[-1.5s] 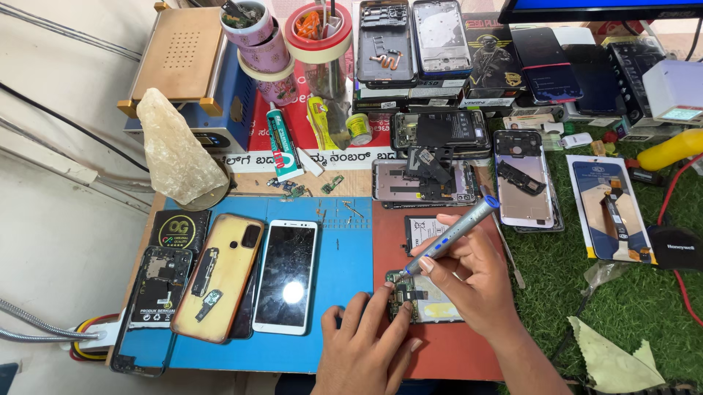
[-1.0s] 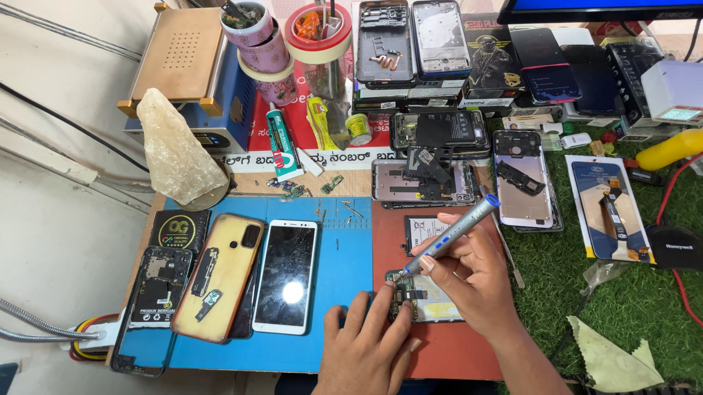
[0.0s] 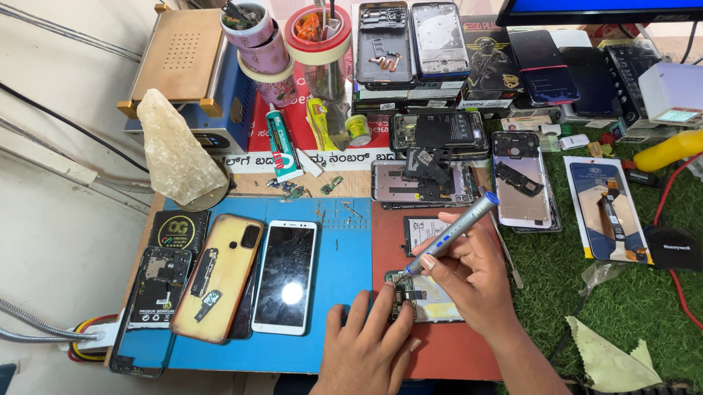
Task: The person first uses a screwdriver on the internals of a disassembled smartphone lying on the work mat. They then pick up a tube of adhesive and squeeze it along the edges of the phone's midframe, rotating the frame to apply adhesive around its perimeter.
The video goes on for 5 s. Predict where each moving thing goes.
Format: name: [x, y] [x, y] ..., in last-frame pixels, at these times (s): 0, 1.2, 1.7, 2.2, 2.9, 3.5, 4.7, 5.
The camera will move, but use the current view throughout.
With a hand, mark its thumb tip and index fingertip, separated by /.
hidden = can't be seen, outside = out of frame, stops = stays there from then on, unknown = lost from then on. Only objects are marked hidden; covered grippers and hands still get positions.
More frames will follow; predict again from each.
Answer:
silver and blue electric screwdriver: [450, 235] [440, 258] [415, 271] [409, 262] [403, 266] [417, 255] [492, 221] [462, 242]
left hand: [414, 347]/[405, 307] [414, 345]/[403, 308] [414, 343]/[406, 304] [414, 341]/[403, 308] [413, 343]/[403, 308] [413, 342]/[403, 309] [415, 342]/[393, 301] [414, 340]/[393, 297]
right hand: [429, 261]/[442, 217] [415, 280]/[426, 241] [403, 292]/[400, 249] [403, 290]/[397, 255] [403, 291]/[393, 272] [413, 281]/[404, 260] [466, 244]/[470, 221] [438, 268]/[442, 241]

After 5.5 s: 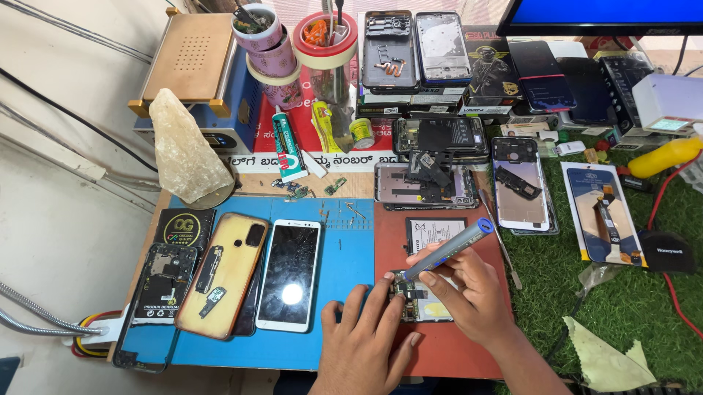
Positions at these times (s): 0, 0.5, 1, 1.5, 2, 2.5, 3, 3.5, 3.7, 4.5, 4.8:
silver and blue electric screwdriver: [447, 250] [442, 253] [406, 261] [405, 264] [502, 220] [499, 221] [491, 223] stops
left hand: [414, 338]/[394, 296] [414, 338]/[395, 297] [415, 339]/[395, 296] [414, 338]/[396, 295] [414, 339]/[394, 299] [414, 339]/[396, 299] [415, 341]/[388, 310] [414, 341]/[385, 312] [414, 343]/[403, 311] [416, 341]/[392, 297] [414, 340]/[387, 299]
right hand: [427, 277]/[428, 252] [423, 277]/[425, 254] [402, 283]/[401, 269] [405, 286]/[400, 270] [472, 246]/[479, 220] [471, 249]/[479, 223] stops

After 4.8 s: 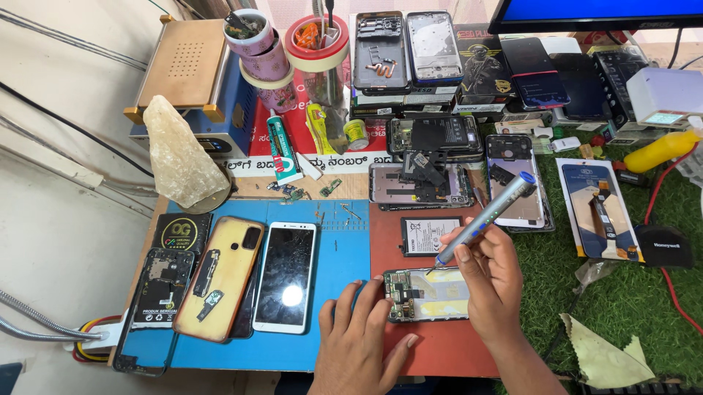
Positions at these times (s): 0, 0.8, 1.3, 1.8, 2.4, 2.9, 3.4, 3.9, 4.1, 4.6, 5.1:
silver and blue electric screwdriver: [485, 218] [481, 216] [479, 213] [476, 213] [477, 212] [524, 221] [580, 274] [565, 249] [566, 256] stops
smartphone midframe with circuit board: [436, 294] [436, 294] [436, 294] [436, 294] [436, 294] [436, 294] [436, 294] [436, 294] [436, 294] [440, 297] [470, 274]
left hand: [411, 340]/[382, 300] [411, 339]/[382, 316] [408, 340]/[389, 317] [407, 338]/[402, 299] [408, 339]/[404, 303] [406, 344]/[405, 297] [405, 342]/[402, 298] [405, 342]/[400, 298] [405, 341]/[386, 306] [388, 330]/[365, 319] [386, 329]/[361, 301]
right hand: [462, 251]/[467, 222] [463, 250]/[467, 222] [474, 246]/[476, 218] [474, 245]/[472, 220] [475, 245]/[472, 220] [528, 264]/[537, 238] [580, 297]/[592, 293] [555, 270]/[571, 267] [485, 287]/[498, 275] [436, 326]/[448, 285] [513, 269]/[459, 253]

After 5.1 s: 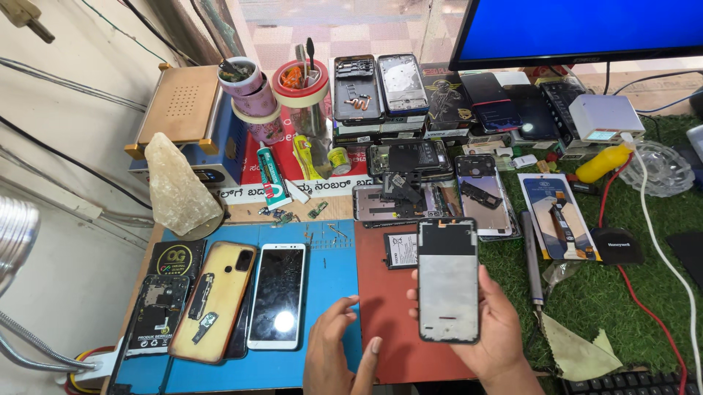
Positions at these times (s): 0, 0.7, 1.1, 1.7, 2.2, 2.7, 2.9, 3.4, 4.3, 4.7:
smartphone midframe with circuit board: [448, 280] [417, 320] [415, 320] [418, 313] stops
green and white adhesive tube: [271, 178] [271, 178] [271, 178] [266, 170] [258, 162] [364, 246] [420, 309] [435, 324] [452, 340] [451, 338]
small white tube cap: hidden hidden hidden hidden hidden [315, 200] [382, 261] [395, 286] [425, 323] [422, 322]
left hand: [375, 338]/[350, 312] [395, 352]/[382, 336] [414, 365]/[401, 349] [376, 349]/[366, 331] [218, 310]/[209, 302] [291, 282]/[288, 265] [344, 285]/[351, 260] [394, 286]/[407, 281] [425, 332]/[433, 314] [421, 331]/[430, 316]
right hand: [485, 271]/[437, 262] [420, 312]/[424, 285] [408, 297]/[412, 277] [260, 189]/[251, 171] [256, 177]/[243, 159] [380, 270]/[385, 225] [429, 329]/[429, 288] [432, 344]/[431, 314] [433, 348]/[458, 323] [434, 349]/[459, 321]

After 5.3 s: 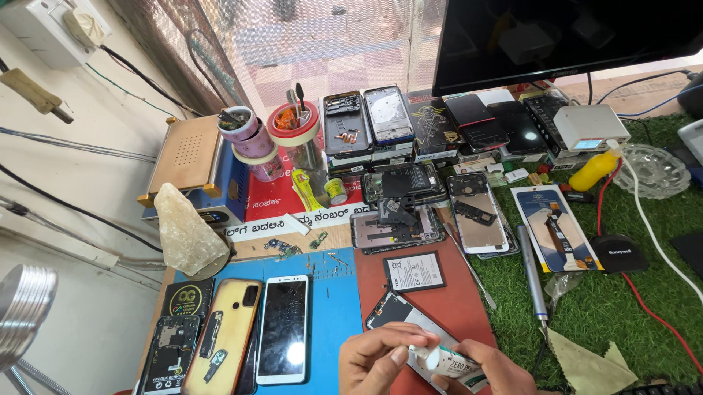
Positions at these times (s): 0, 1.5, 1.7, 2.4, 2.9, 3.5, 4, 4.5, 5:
green and white adhesive tube: [455, 365] [448, 363] [446, 360] [438, 361] [458, 366] [465, 361] [470, 352] [454, 369] [460, 374]
small white tube cap: [414, 349] [405, 337] [405, 338] [401, 329] [365, 320] [352, 293] [336, 289] [321, 284] [321, 284]
left hand: [400, 351]/[419, 340] [404, 342]/[409, 332] [406, 342]/[406, 331] [406, 333]/[401, 322] [378, 317]/[375, 324] [351, 301]/[345, 293] [355, 287]/[346, 277] [414, 342]/[416, 333] [414, 347]/[411, 340]
right hand: [439, 371]/[460, 341] [441, 372]/[454, 344] [449, 369]/[456, 342] [439, 373]/[444, 333] [450, 371]/[463, 338] [451, 362]/[472, 337] [456, 357]/[467, 330] [447, 378]/[452, 343] [452, 387]/[459, 352]

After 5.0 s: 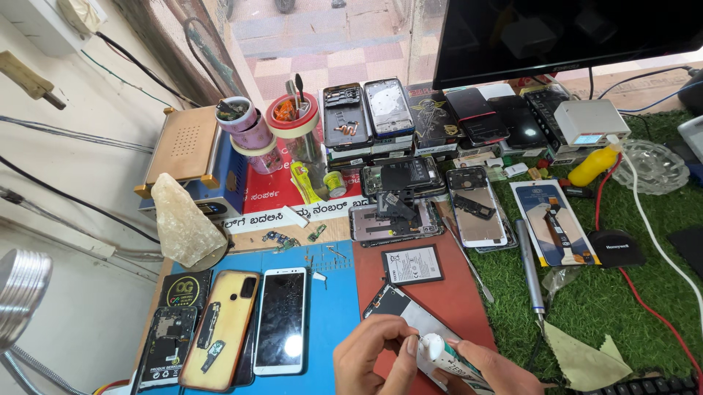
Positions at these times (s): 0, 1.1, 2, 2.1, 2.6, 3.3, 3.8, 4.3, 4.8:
green and white adhesive tube: [457, 365] [450, 359] [446, 348] [445, 348] [450, 352] [454, 351] [453, 352] stops
left hand: [411, 339]/[409, 332] [405, 338]/[407, 322] [404, 335]/[405, 314] [404, 332]/[405, 312] [395, 331]/[396, 312] [407, 331]/[408, 317] stops
right hand: [449, 379]/[456, 344] [447, 376]/[452, 336] [448, 366]/[447, 328] [449, 366]/[446, 326] [445, 365]/[451, 327] [451, 366]/[449, 326] [448, 368]/[450, 331] stops

